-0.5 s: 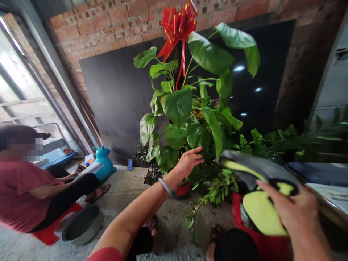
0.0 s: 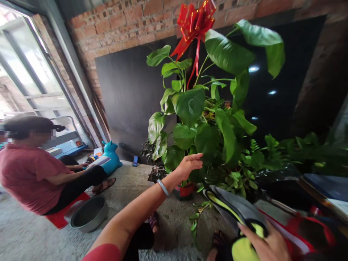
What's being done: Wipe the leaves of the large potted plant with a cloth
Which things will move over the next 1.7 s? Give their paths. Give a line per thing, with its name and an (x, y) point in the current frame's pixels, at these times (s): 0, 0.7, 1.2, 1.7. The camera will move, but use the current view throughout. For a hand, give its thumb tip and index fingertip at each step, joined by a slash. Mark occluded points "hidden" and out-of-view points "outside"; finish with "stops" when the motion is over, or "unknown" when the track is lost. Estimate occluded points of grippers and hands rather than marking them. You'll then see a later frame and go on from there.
gray and yellow cloth: (242, 223) (208, 179) (212, 206) (257, 133)
left hand: (203, 165)/(204, 156) (180, 143)/(181, 141) (177, 150)/(180, 150) (185, 121)/(188, 116)
right hand: (241, 217)/(245, 217) (206, 163)/(212, 157) (210, 196)/(213, 192) (240, 123)/(267, 105)

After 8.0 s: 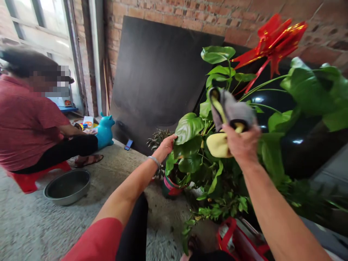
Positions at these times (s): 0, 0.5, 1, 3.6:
gray and yellow cloth: (227, 122) (213, 127) (264, 108) (298, 214)
left hand: (178, 135)/(176, 135) (179, 143)/(174, 143) (177, 148)/(173, 148) unknown
right hand: (223, 129)/(231, 123) (211, 131)/(218, 122) (255, 115)/(272, 103) (302, 199)/(305, 191)

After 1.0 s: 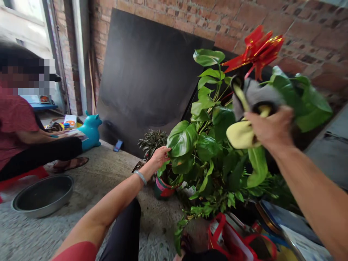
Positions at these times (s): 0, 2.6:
gray and yellow cloth: (251, 111) (280, 206)
right hand: (244, 117)/(258, 107) (283, 193)/(284, 185)

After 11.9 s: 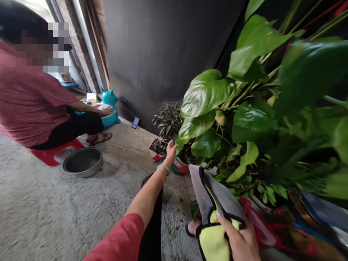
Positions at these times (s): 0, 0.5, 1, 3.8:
gray and yellow cloth: (215, 212) (204, 189) (196, 172) (212, 184)

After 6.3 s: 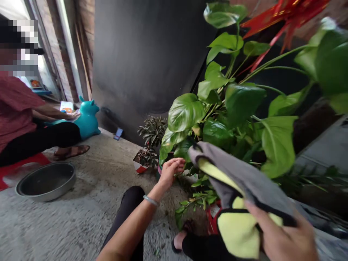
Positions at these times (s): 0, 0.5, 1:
gray and yellow cloth: (215, 158) (232, 174) (227, 198)
left hand: (181, 161)/(183, 161) (206, 139)/(209, 139) (198, 134)/(200, 135)

